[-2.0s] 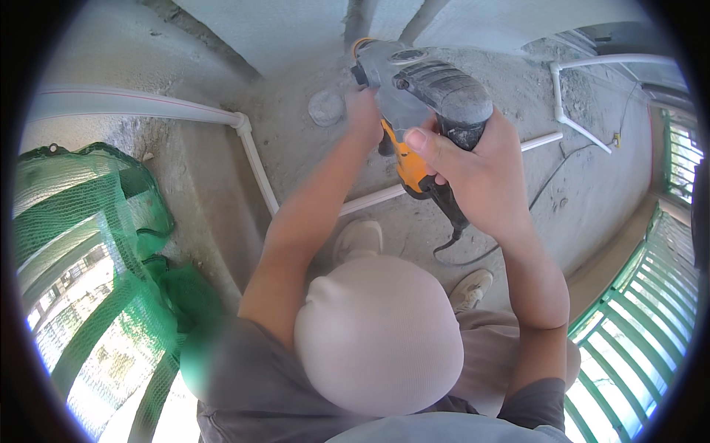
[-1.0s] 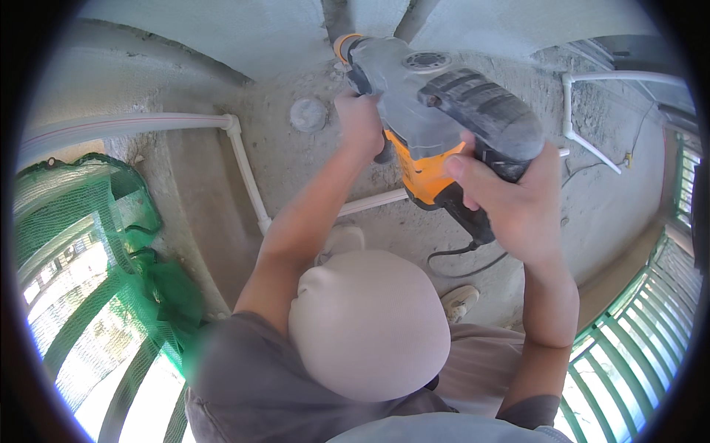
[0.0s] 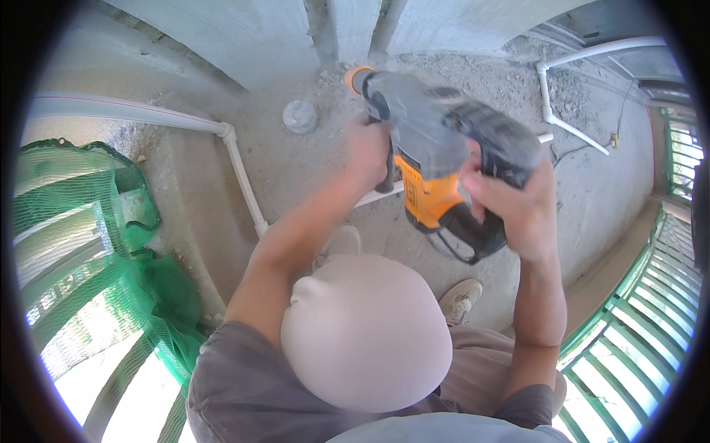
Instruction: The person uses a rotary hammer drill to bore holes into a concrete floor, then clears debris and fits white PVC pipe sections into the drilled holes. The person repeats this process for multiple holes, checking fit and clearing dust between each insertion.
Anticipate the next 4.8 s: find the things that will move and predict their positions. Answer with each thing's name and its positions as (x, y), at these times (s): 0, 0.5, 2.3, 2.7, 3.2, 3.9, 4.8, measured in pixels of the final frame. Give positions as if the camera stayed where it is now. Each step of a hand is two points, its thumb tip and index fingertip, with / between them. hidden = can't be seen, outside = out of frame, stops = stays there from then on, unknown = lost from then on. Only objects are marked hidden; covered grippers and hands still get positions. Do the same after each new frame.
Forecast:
gray and orange rotary hammer drill: (433, 144) (387, 144) (352, 52) (321, 54) (419, 166) (370, 114) (379, 106)
left hand: (386, 118)/(390, 109) (358, 117)/(354, 106) (384, 82)/(381, 72) (377, 86)/(376, 77) (378, 138)/(372, 128) (368, 107)/(362, 98) (352, 97)/(350, 89)
right hand: (472, 176)/(473, 163) (389, 216)/(402, 190) (325, 104)/(333, 79) (312, 109)/(346, 85) (451, 226)/(456, 220) (387, 167)/(396, 139) (394, 149)/(406, 141)

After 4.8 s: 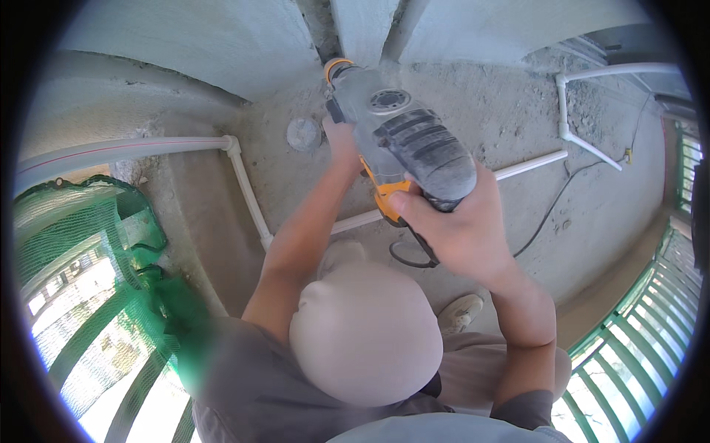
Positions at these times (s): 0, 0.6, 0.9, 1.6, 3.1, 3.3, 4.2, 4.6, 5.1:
gray and orange rotary hammer drill: (388, 131) (396, 115) (427, 168) (411, 148) (376, 182) (376, 179) (396, 169) (420, 197) (421, 169)
left hand: (361, 111)/(359, 101) (372, 93)/(367, 86) (387, 131)/(388, 125) (377, 122)/(377, 110) (346, 143)/(346, 140) (350, 141)/(349, 136) (363, 130)/(352, 127) (391, 148)/(382, 150) (388, 140)/(364, 106)
right hand: (400, 200)/(413, 188) (400, 144)/(422, 132) (458, 218)/(461, 191) (437, 198)/(436, 184) (403, 228)/(407, 223) (403, 227)/(406, 226) (425, 211)/(428, 209) (446, 276)/(453, 250) (430, 257)/(436, 248)

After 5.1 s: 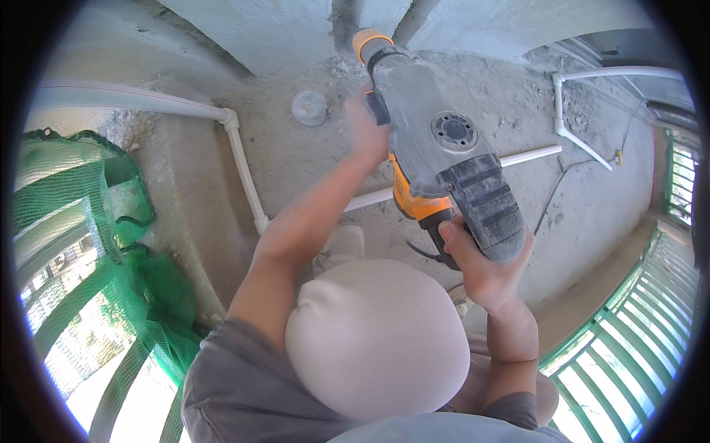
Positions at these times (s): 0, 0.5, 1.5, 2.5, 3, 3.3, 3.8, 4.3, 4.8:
gray and orange rotary hammer drill: (430, 146) (438, 133) (423, 138) (477, 144) (477, 159) (464, 146) (476, 143) (484, 135) (492, 101)
left hand: (392, 121)/(369, 88) (401, 109)/(383, 89) (400, 114)/(367, 90) (436, 94)/(425, 80) (439, 117)/(419, 88) (428, 101)/(417, 81) (424, 118)/(396, 83) (421, 88)/(411, 75) (415, 93)/(387, 62)
right hand: (449, 227)/(455, 218) (470, 192)/(474, 183) (457, 212)/(465, 188) (508, 225)/(516, 206) (496, 250)/(507, 234) (494, 233)/(505, 208) (515, 236)/(524, 205) (522, 218)/(528, 197) (544, 180)/(555, 163)

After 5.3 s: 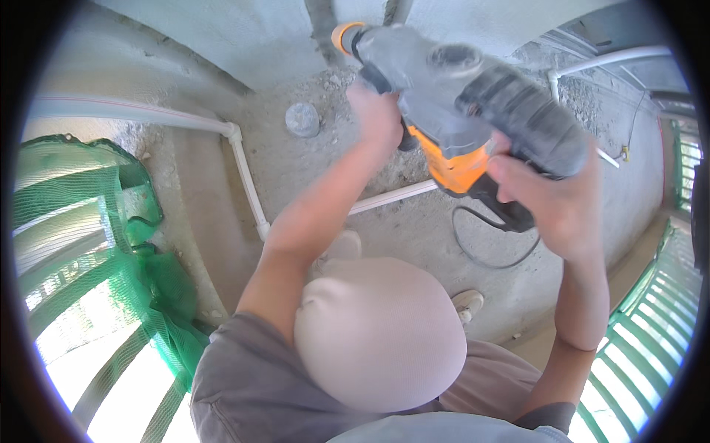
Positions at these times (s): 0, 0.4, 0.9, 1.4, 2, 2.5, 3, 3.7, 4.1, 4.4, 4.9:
gray and orange rotary hammer drill: (449, 111) (461, 149) (451, 83) (426, 117) (388, 77) (569, 147) (419, 165) (393, 150) (402, 159) (422, 185) (411, 151)
left hand: (402, 96)/(375, 76) (405, 128)/(376, 93) (393, 71)/(374, 68) (395, 115)/(377, 90) (376, 63)/(378, 49) (480, 107)/(476, 103) (382, 118)/(384, 119) (358, 105)/(362, 101) (370, 114)/(372, 114) (385, 128)/(385, 131) (365, 105)/(362, 94)
right hand: (499, 169)/(504, 148) (500, 249)/(513, 217) (475, 134)/(489, 95) (437, 214)/(447, 178) (364, 99)/(393, 59) (664, 288)/(673, 188) (448, 255)/(451, 244) (396, 241)/(410, 225) (420, 230)/(423, 218) (446, 263)/(453, 236) (420, 226)/(422, 220)

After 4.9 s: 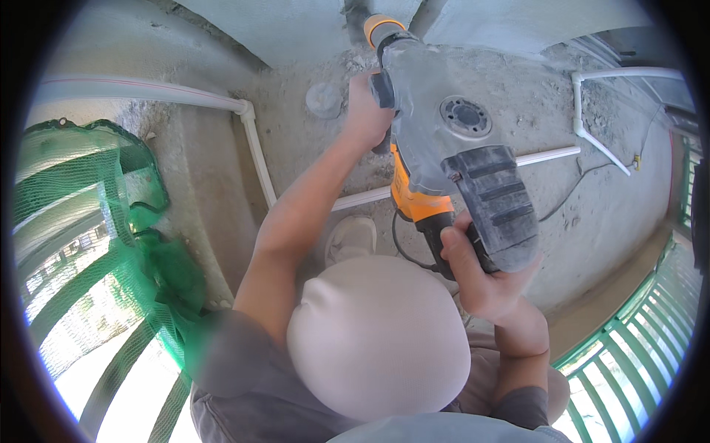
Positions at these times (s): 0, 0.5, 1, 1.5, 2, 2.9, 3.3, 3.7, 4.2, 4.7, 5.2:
gray and orange rotary hammer drill: (444, 144) (470, 109) (464, 149) (440, 139) (430, 75) (437, 102) (429, 68) (453, 162) (443, 155) (441, 141) (431, 142)
left hand: (392, 89)/(389, 78) (416, 63)/(415, 58) (419, 105)/(423, 96) (412, 94)/(414, 81) (394, 61)/(420, 55) (398, 78)/(400, 71) (388, 57)/(391, 51) (411, 126)/(412, 122) (405, 120)/(394, 117) (409, 108)/(388, 106) (405, 106)/(382, 102)
right hand: (456, 228)/(460, 222) (508, 172)/(514, 130) (492, 215)/(493, 208) (448, 242)/(465, 209) (442, 169)/(447, 114) (471, 124)/(478, 124) (444, 86)/(455, 72) (494, 199)/(496, 185) (498, 178)/(494, 171) (494, 158)/(494, 165) (480, 162)/(479, 169)

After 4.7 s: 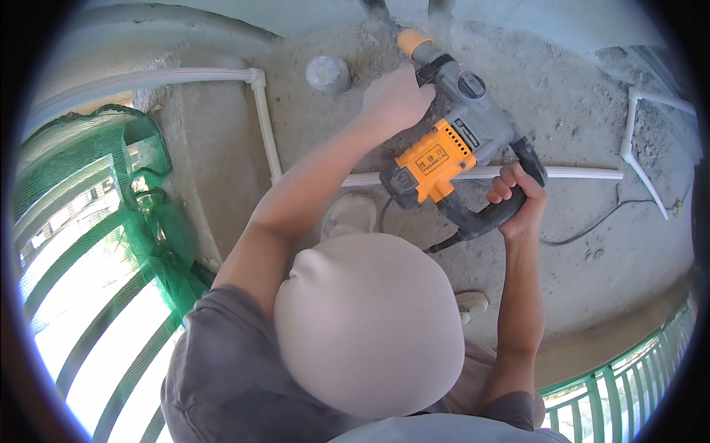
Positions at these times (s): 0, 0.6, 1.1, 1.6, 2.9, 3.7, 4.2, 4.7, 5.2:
gray and orange rotary hammer drill: (460, 133) (450, 132) (455, 161) (436, 108) (446, 146) (456, 110) (447, 123) (420, 97) (421, 70)
left hand: (429, 89)/(408, 84) (425, 86)/(402, 79) (429, 99)/(407, 91) (409, 67)/(406, 69) (407, 115)/(395, 74) (420, 71)/(412, 59) (412, 88)/(394, 61) (401, 63)/(398, 45) (405, 39)/(407, 36)
right hand: (518, 164)/(517, 173) (503, 164)/(500, 172) (511, 214)/(506, 201) (455, 147)/(472, 134) (428, 256)/(448, 228) (471, 181)/(481, 170) (443, 228)/(454, 204) (383, 187)/(410, 154) (386, 102)/(409, 97)

